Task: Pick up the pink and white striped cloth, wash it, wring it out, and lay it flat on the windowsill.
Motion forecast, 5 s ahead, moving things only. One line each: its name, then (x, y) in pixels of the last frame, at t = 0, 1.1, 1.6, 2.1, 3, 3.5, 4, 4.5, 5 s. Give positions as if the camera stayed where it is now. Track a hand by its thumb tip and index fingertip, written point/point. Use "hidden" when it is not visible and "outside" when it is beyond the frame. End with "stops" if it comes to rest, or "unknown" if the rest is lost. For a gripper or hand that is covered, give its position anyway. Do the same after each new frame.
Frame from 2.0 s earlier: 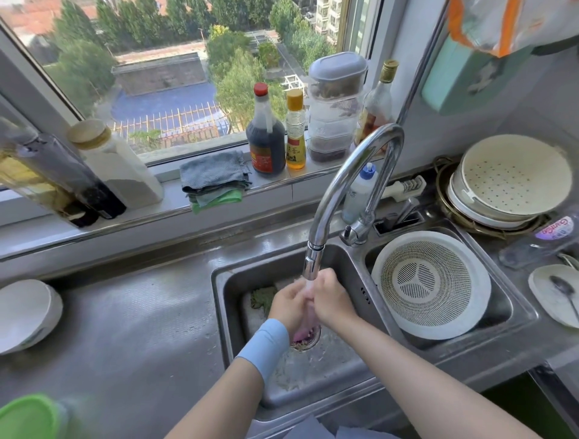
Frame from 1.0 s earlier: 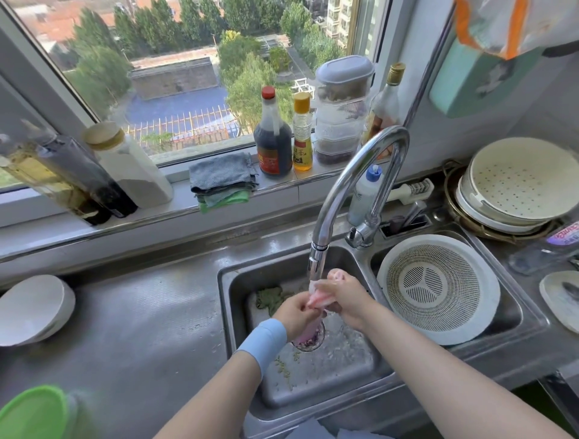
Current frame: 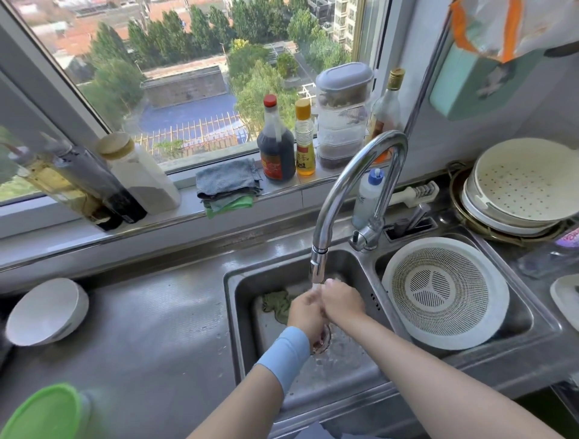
pink and white striped cloth: (318, 291) (312, 302) (314, 294) (311, 300) (310, 314) (270, 290) (254, 241) (217, 257) hidden
left hand: (324, 302)/(335, 295) (306, 287)/(319, 291) (320, 296)/(327, 299) (313, 298)/(318, 308) (296, 312)/(297, 307) (238, 293)/(263, 279) (275, 263)/(267, 246) (247, 249)/(246, 251) (261, 284)/(252, 271)
right hand: (326, 286)/(324, 292) (315, 301)/(304, 294) (312, 288)/(309, 296) (325, 285)/(320, 294) (313, 317)/(321, 313) (285, 282)/(266, 268) (264, 245)/(239, 219) (267, 275)/(247, 289) (237, 232)/(198, 214)

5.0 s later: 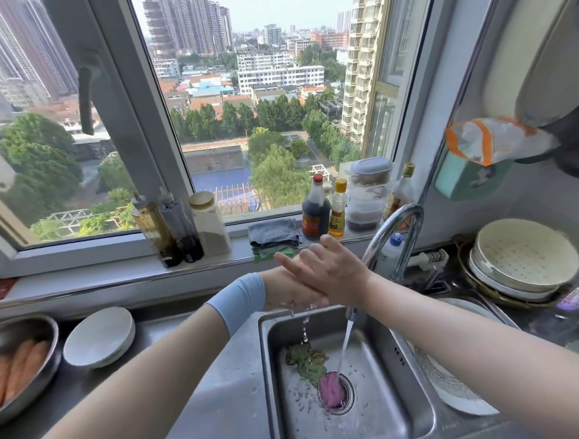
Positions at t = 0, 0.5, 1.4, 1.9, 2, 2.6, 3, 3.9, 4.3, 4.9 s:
pink and white striped cloth: hidden hidden hidden hidden hidden (303, 288) (307, 263) (279, 274) (272, 272) (271, 248)
left hand: (322, 304)/(316, 293) (310, 282)/(320, 245) (310, 298)/(311, 291) (303, 289)/(310, 269) (302, 297)/(313, 276) (301, 279)/(296, 286) (306, 266)/(308, 256) (250, 251)/(256, 261) (222, 238)/(223, 240) (231, 239)/(233, 244)
right hand: (305, 264)/(282, 247) (326, 282)/(325, 281) (328, 280)/(319, 269) (314, 305)/(312, 309) (309, 315)/(306, 317) (312, 256)/(307, 259) (297, 267)/(295, 242) (296, 245)/(300, 246) (297, 257)/(296, 240) (301, 223)/(304, 231)

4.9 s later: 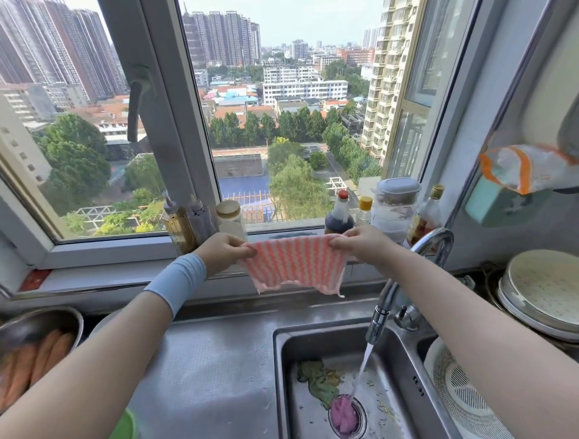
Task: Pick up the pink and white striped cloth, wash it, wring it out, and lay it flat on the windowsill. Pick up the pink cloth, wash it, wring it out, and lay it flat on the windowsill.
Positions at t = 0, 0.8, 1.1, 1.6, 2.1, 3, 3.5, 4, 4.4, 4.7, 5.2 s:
pink and white striped cloth: (296, 262) (280, 251) (286, 254) (288, 257) (293, 240) stops
solid pink cloth: (343, 415) (343, 415) (343, 415) (343, 415) (343, 415) (343, 415) (343, 415) (347, 426) (347, 409) (352, 396) (364, 376)
left hand: (257, 251)/(258, 255) (275, 230)/(279, 227) (271, 241)/(276, 237) (279, 251)/(274, 248) (289, 244)/(287, 240) (317, 356)/(319, 352) (336, 397)/(341, 391) (343, 424)/(341, 420) (341, 400)/(339, 399) (350, 385)/(356, 380) (359, 356)/(362, 359)
right hand: (328, 240)/(330, 248) (314, 240)/(304, 231) (294, 241)/(296, 245) (306, 243)/(307, 235) (300, 245)/(293, 235) (336, 391)/(336, 400) (356, 418)/(347, 408) (348, 437)/(350, 433) (351, 410)/(356, 406) (358, 394)/(350, 372) (370, 376)/(375, 364)

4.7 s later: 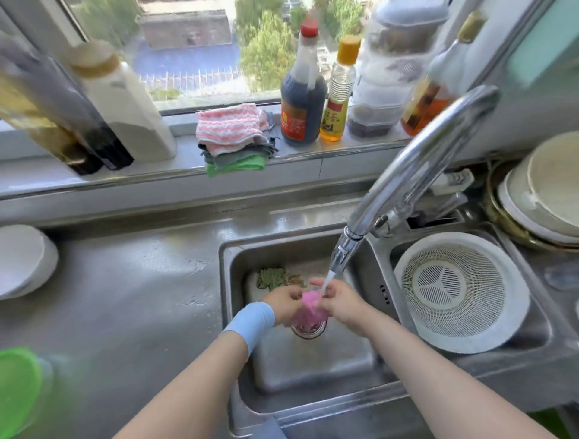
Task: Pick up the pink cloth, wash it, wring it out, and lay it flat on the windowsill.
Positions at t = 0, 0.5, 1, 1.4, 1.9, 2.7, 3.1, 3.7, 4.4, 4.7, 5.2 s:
solid pink cloth: (310, 310) (324, 299) (347, 308) (315, 303) (331, 300) (322, 298) (310, 285) (323, 303) (325, 301) (330, 299) (321, 307)
left hand: (307, 306)/(315, 298) (317, 283)/(321, 287) (344, 302)/(332, 279) (343, 295)/(331, 293) (334, 293)/(317, 291) (312, 277)/(313, 288) (307, 259)/(319, 269) (328, 282)/(329, 277) (313, 267)/(313, 264) (329, 281)/(335, 278) (300, 255)/(311, 280)
right hand: (316, 311)/(309, 289) (329, 303)/(337, 290) (334, 282)/(328, 279) (333, 285)/(330, 283) (336, 285)/(357, 288) (336, 278)/(327, 277) (319, 278)/(318, 282) (341, 264)/(336, 268) (316, 277)/(320, 285) (343, 263)/(334, 280) (335, 273)/(330, 293)

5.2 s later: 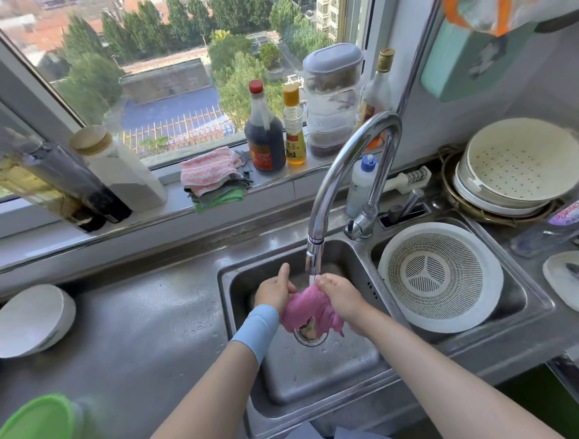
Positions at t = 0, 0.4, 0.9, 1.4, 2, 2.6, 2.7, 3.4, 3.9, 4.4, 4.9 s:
solid pink cloth: (311, 310) (306, 294) (311, 318) (322, 305) (315, 300) (317, 306) (316, 303) (309, 301) (311, 312) (321, 310) (312, 296)
left hand: (284, 266)/(297, 287) (298, 271)/(306, 279) (307, 281)/(317, 290) (317, 308)/(318, 302) (307, 288)/(295, 284) (294, 284)/(300, 288) (289, 282)/(298, 286) (296, 283)/(291, 273) (313, 284)/(319, 290) (317, 298)/(328, 294) (302, 264)/(308, 289)
right hand: (316, 277)/(315, 295) (313, 279)/(311, 285) (313, 271)/(314, 278) (322, 260)/(319, 281) (314, 285)/(313, 276) (316, 295)/(314, 289) (317, 287)/(315, 279) (317, 290)/(316, 293) (303, 278)/(305, 292) (317, 269)/(315, 287) (319, 288)/(326, 293)

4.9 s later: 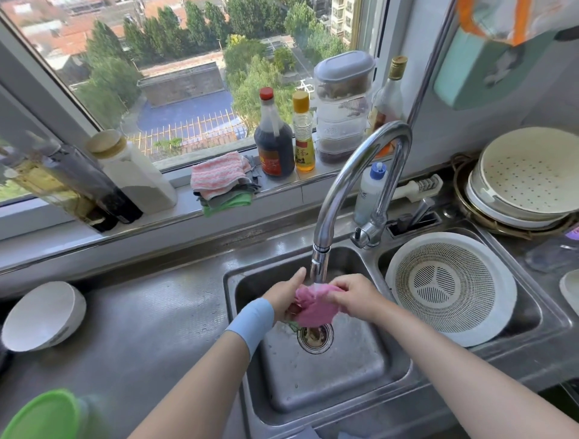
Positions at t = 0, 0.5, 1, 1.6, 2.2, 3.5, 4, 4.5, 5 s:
left hand: (307, 271)/(312, 296) (296, 277)/(305, 285) (310, 280)/(320, 289) (319, 283)/(312, 296) (306, 286)/(310, 292) (323, 295)/(322, 305) (316, 295)/(326, 287) (309, 280)/(320, 289) (304, 279)/(316, 294)
right hand: (323, 296)/(330, 302) (324, 280)/(316, 289) (308, 281)/(306, 304) (318, 282)/(318, 287) (318, 289)/(317, 290) (324, 277)/(321, 289) (310, 282)/(317, 282) (319, 296)/(321, 284) (325, 276)/(327, 295)

